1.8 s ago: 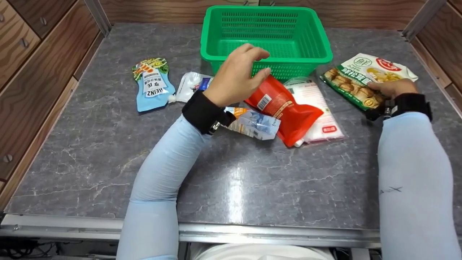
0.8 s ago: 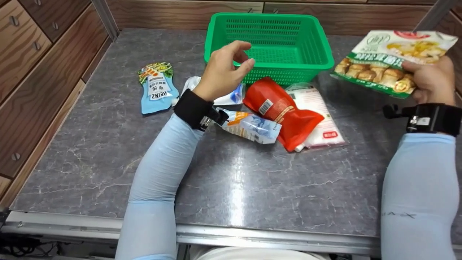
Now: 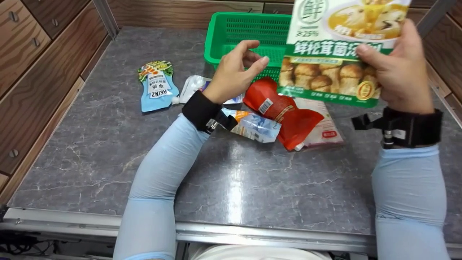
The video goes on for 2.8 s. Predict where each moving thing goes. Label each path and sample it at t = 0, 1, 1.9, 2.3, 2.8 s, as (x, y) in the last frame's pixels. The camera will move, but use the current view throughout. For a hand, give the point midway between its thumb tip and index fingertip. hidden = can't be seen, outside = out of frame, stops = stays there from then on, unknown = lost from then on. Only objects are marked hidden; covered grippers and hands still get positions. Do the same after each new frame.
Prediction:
green and white mushroom soup packet: (341, 42) (295, 59) (291, 77) (290, 78) hidden
right hand: (372, 43) (320, 66) (321, 71) (322, 69) unknown

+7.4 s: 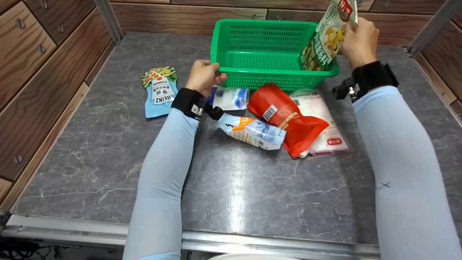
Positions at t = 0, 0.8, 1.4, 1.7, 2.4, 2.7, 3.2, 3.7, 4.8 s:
red and white spouted sugar pouch: (319, 119) (319, 119) (319, 119) (319, 119) (319, 119) (319, 119) (321, 120) (322, 123) (334, 118)

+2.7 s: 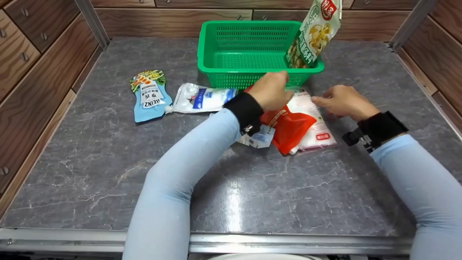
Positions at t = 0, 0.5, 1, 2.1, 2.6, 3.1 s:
red and white spouted sugar pouch: (309, 116) (309, 116) (310, 119) (321, 114) (335, 105) (336, 79)
left hand: (295, 93) (294, 103) (289, 105) (303, 90) (316, 82) (313, 61)
right hand: (322, 104) (319, 117) (319, 120) (334, 111) (351, 102) (353, 81)

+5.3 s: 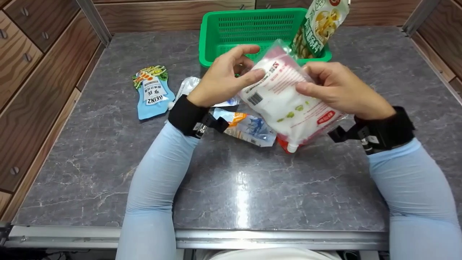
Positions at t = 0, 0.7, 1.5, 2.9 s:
red and white spouted sugar pouch: (288, 96) (287, 102) (281, 56) (280, 70)
left hand: (267, 69) (274, 83) (248, 49) (247, 54)
right hand: (303, 93) (300, 97) (324, 62) (308, 84)

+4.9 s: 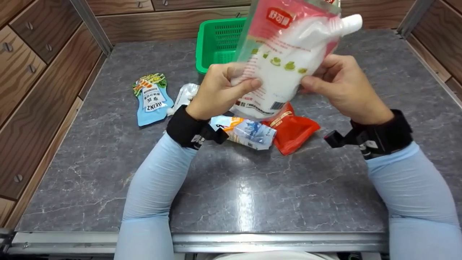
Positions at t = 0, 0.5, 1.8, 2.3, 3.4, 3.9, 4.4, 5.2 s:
left hand: (269, 85) (270, 81) (258, 71) (281, 91) (277, 91) (274, 86) stops
right hand: (305, 80) (292, 88) (289, 82) (284, 87) (284, 95) (288, 89) (305, 67) (310, 71)

